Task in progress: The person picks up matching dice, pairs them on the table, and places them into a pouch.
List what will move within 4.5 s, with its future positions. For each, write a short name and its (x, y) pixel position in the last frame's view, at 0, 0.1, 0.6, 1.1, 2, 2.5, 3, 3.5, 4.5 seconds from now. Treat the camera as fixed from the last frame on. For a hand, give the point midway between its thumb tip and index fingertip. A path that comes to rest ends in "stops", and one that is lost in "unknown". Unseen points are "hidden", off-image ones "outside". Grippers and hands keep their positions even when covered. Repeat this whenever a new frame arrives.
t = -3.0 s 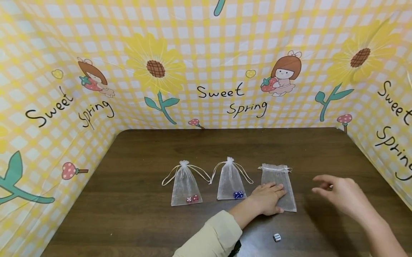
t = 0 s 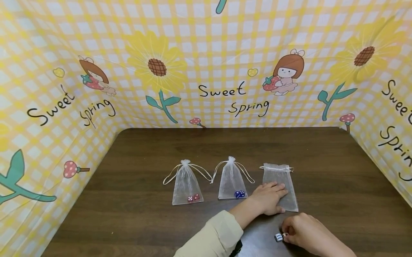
sheer white drawstring pouch: (280, 186) (280, 186) (280, 186) (280, 186) (277, 184) (273, 174) (254, 188) (247, 204) (256, 185)
right hand: (276, 236) (276, 237) (276, 237) (283, 219) (285, 211) (286, 208) (277, 201) (255, 194) (262, 185)

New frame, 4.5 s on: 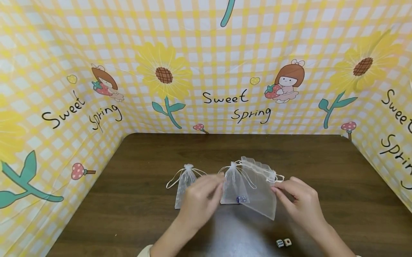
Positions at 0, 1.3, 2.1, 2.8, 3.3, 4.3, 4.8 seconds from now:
white die: (288, 242) (288, 242) (287, 241) (289, 234) (297, 190) (255, 195) hidden
sheer white drawstring pouch: (257, 188) (248, 205) (238, 199) (239, 200) (241, 204) (247, 202) (249, 200)
left hand: (218, 182) (231, 191) (229, 185) (231, 186) (234, 189) (242, 194) (240, 191)
right hand: (263, 188) (258, 205) (271, 229) (279, 234) (284, 191) (245, 196) (258, 194)

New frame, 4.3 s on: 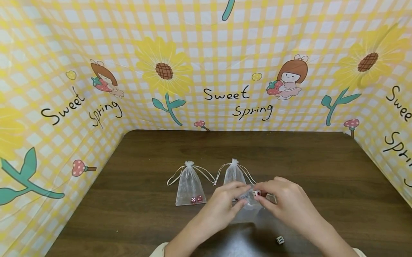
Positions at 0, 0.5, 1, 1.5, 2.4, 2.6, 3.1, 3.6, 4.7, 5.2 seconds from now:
white die: (280, 240) (280, 240) (280, 240) (279, 239) (286, 207) (285, 197) (277, 188) (261, 194) hidden hidden
right hand: (246, 194) (260, 193) (265, 219) (269, 239) (275, 207) (275, 198) (267, 190) (255, 195) (262, 186) (271, 186)

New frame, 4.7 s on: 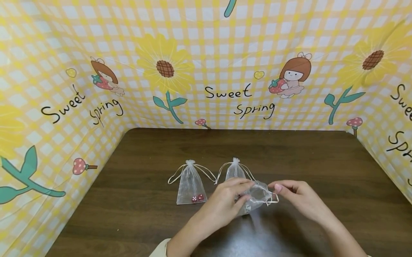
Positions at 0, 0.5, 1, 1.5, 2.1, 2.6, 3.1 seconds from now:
sheer white drawstring pouch: (256, 198) (254, 200) (259, 192) (258, 190) (269, 187) (280, 192) (278, 193)
left hand: (246, 188) (242, 190) (230, 185) (224, 182) (225, 179) (235, 186) (237, 179)
right hand: (264, 185) (272, 186) (289, 175) (300, 171) (315, 168) (328, 172) (310, 167)

